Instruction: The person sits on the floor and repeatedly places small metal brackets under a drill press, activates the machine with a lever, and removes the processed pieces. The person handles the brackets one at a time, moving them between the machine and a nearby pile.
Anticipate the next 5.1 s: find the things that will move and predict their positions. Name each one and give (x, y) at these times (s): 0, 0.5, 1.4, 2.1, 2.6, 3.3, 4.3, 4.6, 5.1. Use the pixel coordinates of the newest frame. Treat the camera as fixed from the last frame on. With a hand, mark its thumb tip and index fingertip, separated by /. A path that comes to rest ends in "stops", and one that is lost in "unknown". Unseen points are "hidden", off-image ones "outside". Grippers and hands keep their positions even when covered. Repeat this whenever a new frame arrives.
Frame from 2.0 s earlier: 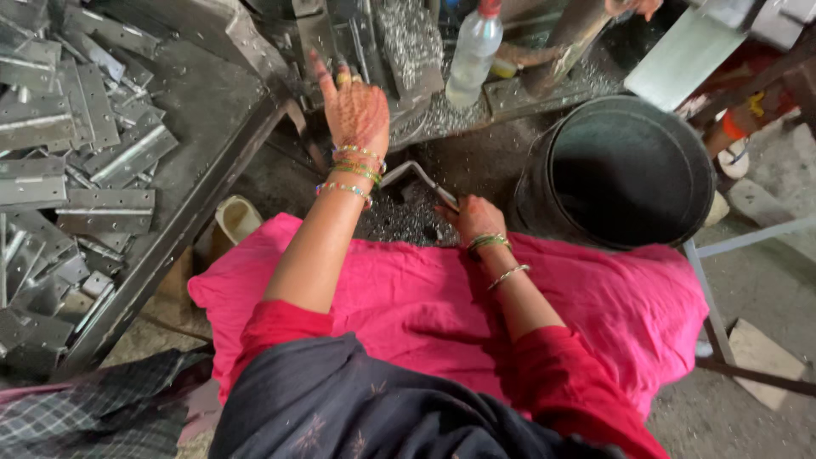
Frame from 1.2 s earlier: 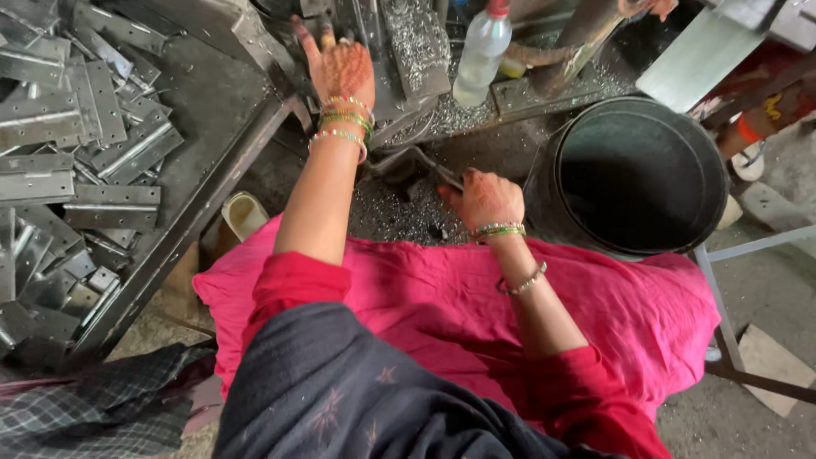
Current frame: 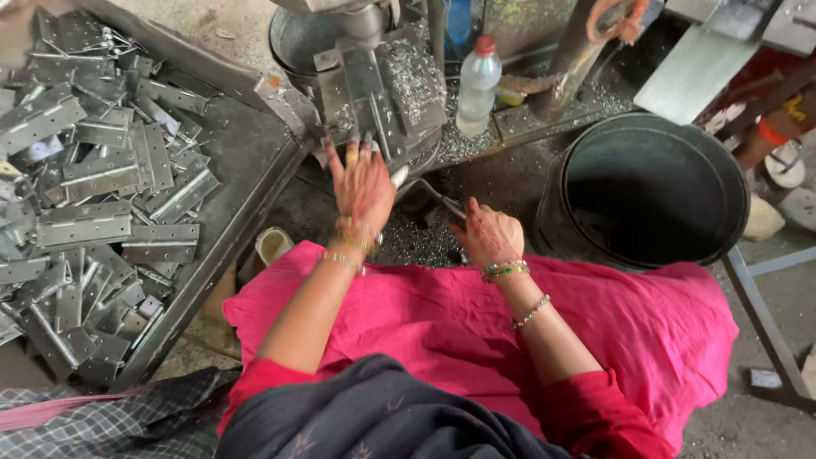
steel hinge bracket: (375, 125) (409, 151) (393, 105) (375, 121) (376, 108) (369, 101) (365, 83) stops
left hand: (387, 171)/(371, 155) (393, 115)/(393, 112) (376, 119)/(371, 111) (399, 153)/(377, 147) (399, 144)/(378, 137) (382, 131)/(373, 124) unknown
right hand: (450, 228)/(472, 212) (453, 223)/(473, 211) (452, 225)/(471, 215) (449, 225)/(469, 213) (464, 227)/(481, 218) (450, 228)/(473, 226) (450, 227)/(477, 228) (448, 218)/(473, 213) (445, 216)/(471, 213)

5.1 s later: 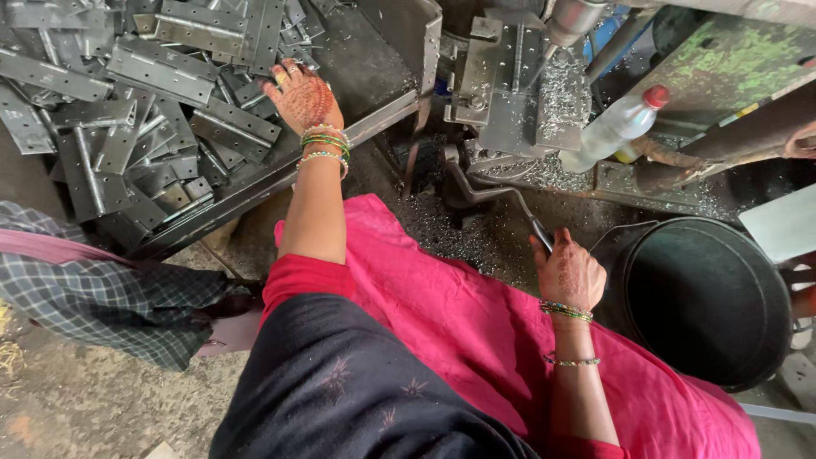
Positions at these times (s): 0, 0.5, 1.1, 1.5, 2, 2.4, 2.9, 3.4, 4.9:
steel hinge bracket: hidden (302, 63) (325, 83) (330, 88) (341, 74) (333, 75) (332, 72) (364, 53) (519, 93)
left hand: (323, 83)/(299, 66) (318, 85)/(304, 69) (318, 83)/(296, 63) (328, 88)/(305, 67) (339, 91)/(317, 72) (339, 91)/(311, 92) (334, 87)/(324, 75) (354, 108)/(358, 72) (519, 134)/(500, 117)

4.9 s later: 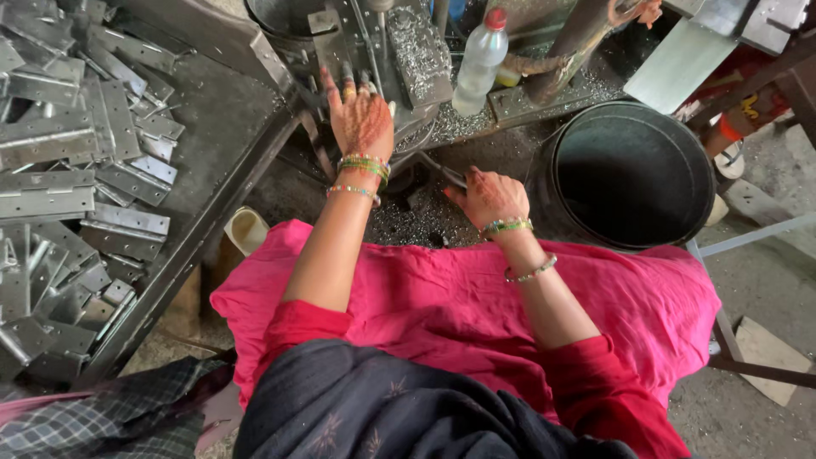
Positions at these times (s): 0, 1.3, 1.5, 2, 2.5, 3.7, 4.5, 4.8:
steel hinge bracket: (374, 66) (366, 32) (363, 35) (387, 121) (374, 75) (360, 56) (364, 49) (357, 28)
left hand: (392, 103)/(370, 95) (355, 59)/(350, 52) (357, 65)/(353, 52) (378, 129)/(375, 107) (384, 102)/(374, 91) (379, 100)/(365, 97) (367, 78)/(364, 81) (362, 60)/(354, 51)
right hand: (451, 196)/(475, 193) (447, 212)/(471, 214) (448, 205)/(473, 196) (449, 206)/(471, 197) (450, 203)/(471, 194) (448, 209)/(470, 210) (448, 209)/(471, 205) (445, 209)/(470, 215)

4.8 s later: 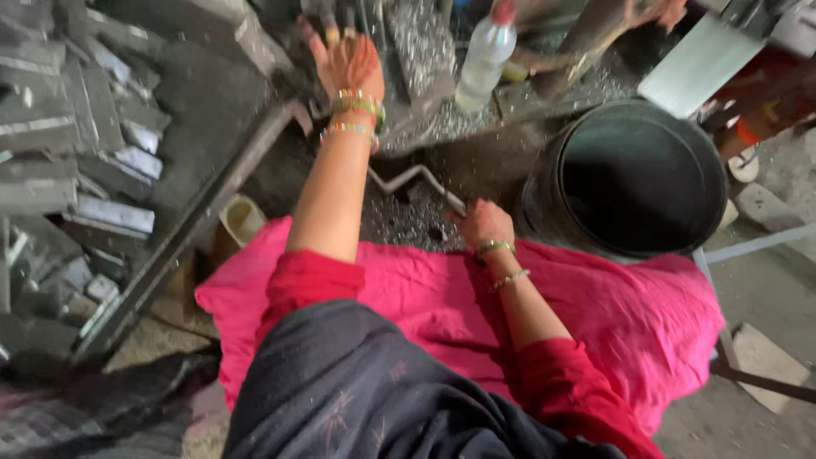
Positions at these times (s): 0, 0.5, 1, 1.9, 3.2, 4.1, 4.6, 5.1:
steel hinge bracket: hidden hidden hidden (104, 104) (386, 97) (377, 76) (379, 69) (371, 52)
left hand: (364, 57)/(356, 47) (182, 122)/(148, 115) (138, 107)/(74, 118) (106, 123)/(110, 132) (403, 135)/(378, 119) (396, 118)/(377, 103) (382, 103)/(375, 94) (368, 78)/(362, 77)
right hand: (445, 216)/(471, 223) (448, 209)/(472, 200) (447, 206)/(470, 192) (447, 209)/(469, 199) (455, 210)/(479, 205) (452, 215)/(479, 209) (454, 220)/(481, 213) (452, 222)/(478, 215)

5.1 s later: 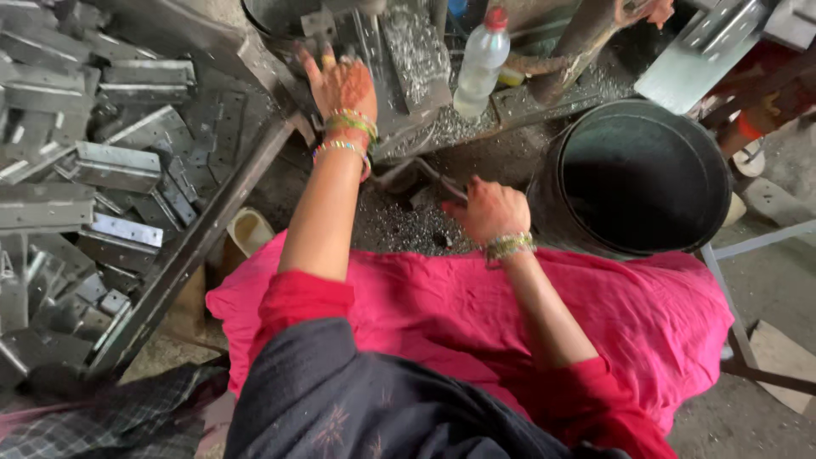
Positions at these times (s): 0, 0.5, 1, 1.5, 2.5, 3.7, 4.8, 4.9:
steel hinge bracket: (362, 41) (360, 14) (389, 103) (376, 79) (362, 49) (346, 29) (350, 19) (350, 19)
steel hinge bracket: hidden hidden hidden hidden hidden hidden (189, 113) (232, 118)
left hand: (360, 66)/(355, 66) (363, 60)/(355, 46) (369, 113)/(368, 89) (386, 95)/(362, 76) (378, 95)/(365, 88) (353, 60)/(345, 44) (205, 108)/(168, 108) (235, 116)/(203, 110)

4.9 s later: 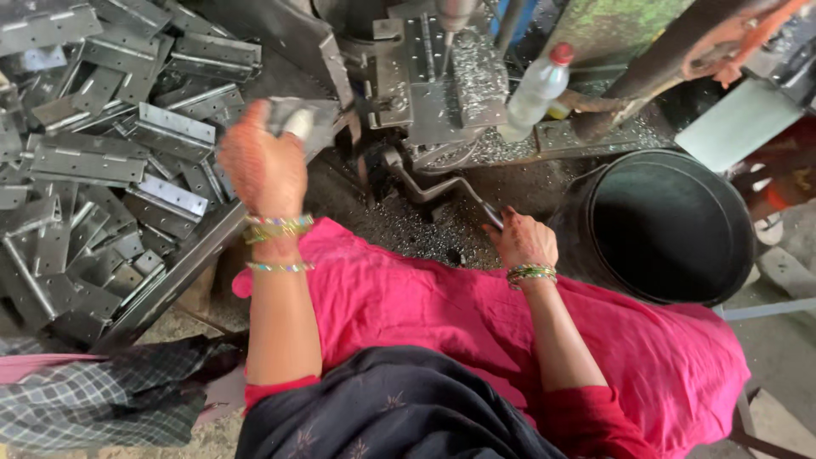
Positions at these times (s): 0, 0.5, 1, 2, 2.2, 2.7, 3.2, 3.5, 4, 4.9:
steel hinge bracket: (303, 119) (434, 87) (434, 75) (431, 81) (422, 63) (419, 46) (434, 94) (450, 118) (435, 108) (434, 100)
left hand: (307, 118)/(279, 107) (448, 164)/(433, 139) (441, 136)/(427, 125) (427, 117)/(421, 111) (424, 104)/(419, 97) (417, 69)/(411, 69) (441, 139)/(425, 112) (429, 135)/(434, 112) (444, 133)/(428, 115) (442, 138)/(425, 125)
right hand: (484, 227)/(503, 220) (487, 229)/(511, 219) (482, 235)/(507, 229) (480, 236)/(504, 229) (477, 238)/(503, 241) (477, 235)/(500, 241) (485, 229)/(510, 218) (487, 227)/(510, 221) (488, 229)/(509, 221) (484, 228)/(509, 227)

